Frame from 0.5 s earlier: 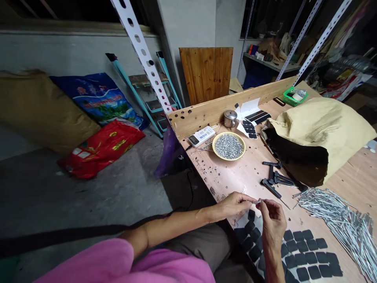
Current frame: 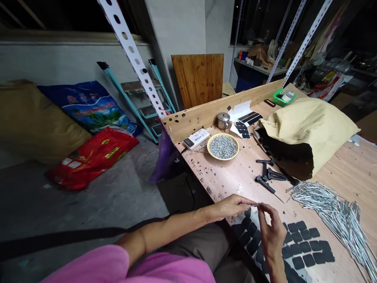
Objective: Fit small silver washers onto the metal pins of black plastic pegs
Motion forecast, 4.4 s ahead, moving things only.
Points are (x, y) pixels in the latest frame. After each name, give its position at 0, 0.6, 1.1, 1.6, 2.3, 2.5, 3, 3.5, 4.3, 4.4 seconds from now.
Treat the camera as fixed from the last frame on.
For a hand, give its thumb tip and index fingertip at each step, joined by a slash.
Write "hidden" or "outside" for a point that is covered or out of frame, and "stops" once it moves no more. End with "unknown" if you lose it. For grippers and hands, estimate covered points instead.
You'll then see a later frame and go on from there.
black plastic peg with metal pin: (245, 205) (251, 213) (251, 216) (251, 218) (248, 228) (251, 229) (257, 229) (258, 230) (260, 239) (259, 239)
small silver washer: (259, 204) (263, 213) (262, 217) (259, 217) (257, 227) (259, 230) (265, 228) (268, 233) hidden hidden
left hand: (256, 207)/(258, 206) (260, 218)/(263, 214) (261, 221)/(263, 222) (256, 224)/(250, 230) (262, 230)/(256, 237) (260, 230)/(258, 239) (269, 234)/(264, 240) (262, 232)/(265, 238) (262, 239)/(265, 241) (261, 240)/(263, 243)
right hand: (260, 209)/(258, 205) (269, 213)/(264, 212) (266, 218)/(262, 218) (261, 221)/(256, 220) (260, 228)/(255, 228) (263, 231)/(257, 230) (267, 233)/(260, 228) (269, 238)/(264, 234) (271, 244)/(267, 244) (269, 245)/(265, 246)

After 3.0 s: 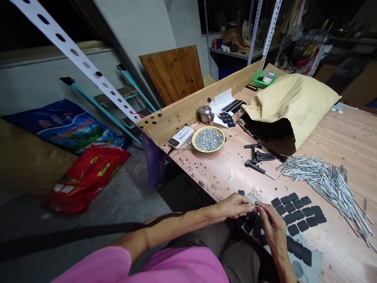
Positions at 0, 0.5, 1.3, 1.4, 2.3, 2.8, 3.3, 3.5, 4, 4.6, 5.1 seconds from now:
black plastic peg with metal pin: (246, 206) (250, 208) (252, 214) (252, 214) (250, 216) (252, 207) (254, 207) (255, 208) (258, 208) (258, 207) (258, 213)
left hand: (258, 208)/(258, 215) (255, 209)/(259, 213) (256, 215)/(259, 216) (255, 216)/(257, 218) (260, 223)/(257, 231) (261, 210)/(261, 218) (259, 210)/(265, 214) (261, 211)/(267, 214) (262, 209)/(267, 209) (263, 209)/(265, 208) (262, 217)/(266, 217)
right hand: (259, 208)/(253, 206) (261, 212)/(257, 210) (262, 217)/(259, 218) (261, 218)/(258, 220) (263, 222)/(259, 227) (265, 211)/(260, 211) (267, 213)/(263, 211) (268, 213)/(265, 213) (269, 211)/(267, 213) (270, 211)/(267, 212) (269, 213)/(267, 224)

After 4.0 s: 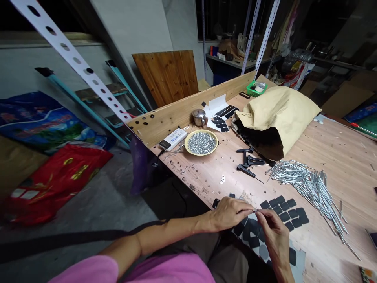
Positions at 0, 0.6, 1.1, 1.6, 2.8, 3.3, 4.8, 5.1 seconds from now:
left hand: (251, 211)/(256, 210) (252, 211)/(255, 210) (252, 219)/(255, 219) (252, 213)/(257, 213) (260, 212)/(260, 221) (259, 213)/(258, 221) (259, 218)/(261, 226) (256, 218)/(260, 221)
right hand: (258, 212)/(256, 214) (259, 213)/(256, 214) (258, 214)/(256, 225) (259, 215)/(257, 217) (265, 213)/(263, 202) (264, 213)/(260, 212) (264, 221)/(260, 220) (263, 221)/(260, 221)

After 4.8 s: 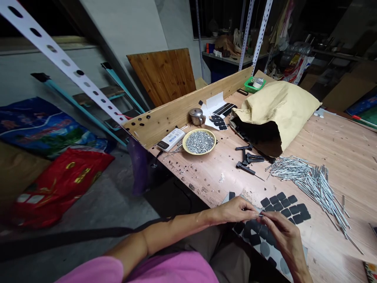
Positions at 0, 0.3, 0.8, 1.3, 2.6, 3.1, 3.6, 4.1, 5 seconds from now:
black plastic peg with metal pin: (250, 211) (250, 212) (251, 213) (250, 210) (222, 178) (208, 175) (208, 177) (221, 184) (227, 192)
small silver washer: hidden hidden hidden hidden hidden hidden hidden (228, 180) (232, 190)
left hand: (259, 215)/(261, 223) (256, 215)/(260, 219) (256, 215)/(260, 218) (257, 212)/(259, 214) (227, 177)/(230, 178) (214, 170)/(217, 175) (215, 174)/(218, 178) (225, 182)/(231, 183) (230, 192)/(234, 194)
right hand: (263, 218)/(260, 217) (263, 218)/(260, 218) (265, 221)/(259, 215) (264, 216)/(258, 212) (245, 193)/(243, 191) (223, 177)/(224, 178) (226, 176)/(227, 182) (228, 179)/(229, 184) (234, 193)/(231, 193)

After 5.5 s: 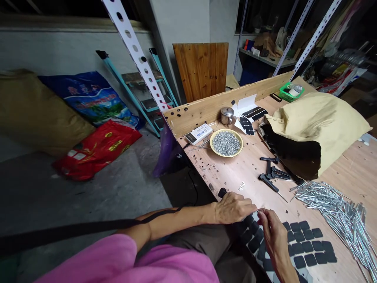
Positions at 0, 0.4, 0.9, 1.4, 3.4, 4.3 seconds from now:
black plastic peg with metal pin: (250, 209) (253, 208) (265, 228) (342, 277) hidden hidden
black plastic peg with metal pin: (269, 184) (269, 184) (269, 184) (269, 184) (278, 191) (228, 180)
left hand: (252, 209)/(251, 210) (256, 208)/(257, 211) (281, 207)/(278, 207) (256, 214)/(260, 205) (287, 197)/(288, 198) (237, 180)/(237, 179)
right hand: (260, 213)/(256, 214) (268, 206)/(264, 225) (269, 215)/(262, 213) (329, 254)/(321, 251) (308, 241)/(302, 235) (247, 185)/(242, 184)

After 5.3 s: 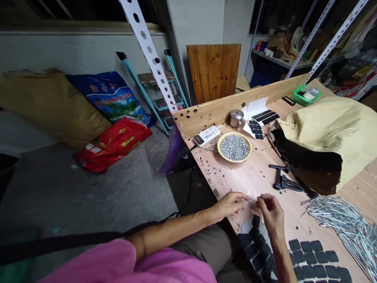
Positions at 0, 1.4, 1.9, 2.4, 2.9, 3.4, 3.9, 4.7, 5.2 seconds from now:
black plastic peg with metal pin: (242, 200) (254, 219) (255, 226) (259, 233) (263, 239) (267, 238) (264, 235) (270, 236) (280, 243)
small silver washer: (257, 199) (265, 219) (267, 228) (270, 235) (274, 240) (278, 241) (274, 241) (278, 235) (285, 239)
left hand: (250, 202)/(251, 201) (265, 225)/(266, 220) (266, 232)/(266, 235) (264, 235)/(270, 236) (273, 246)/(272, 253) (278, 246)/(277, 248) (266, 240)/(272, 244) (274, 239)/(278, 243) (293, 249)/(289, 253)
right hand: (258, 197)/(259, 198) (269, 227)/(262, 218) (271, 235)/(265, 231) (272, 241)/(267, 235) (280, 249)/(270, 240) (281, 248)/(274, 242) (285, 258)/(269, 239) (282, 245)/(273, 231) (294, 247)/(281, 236)

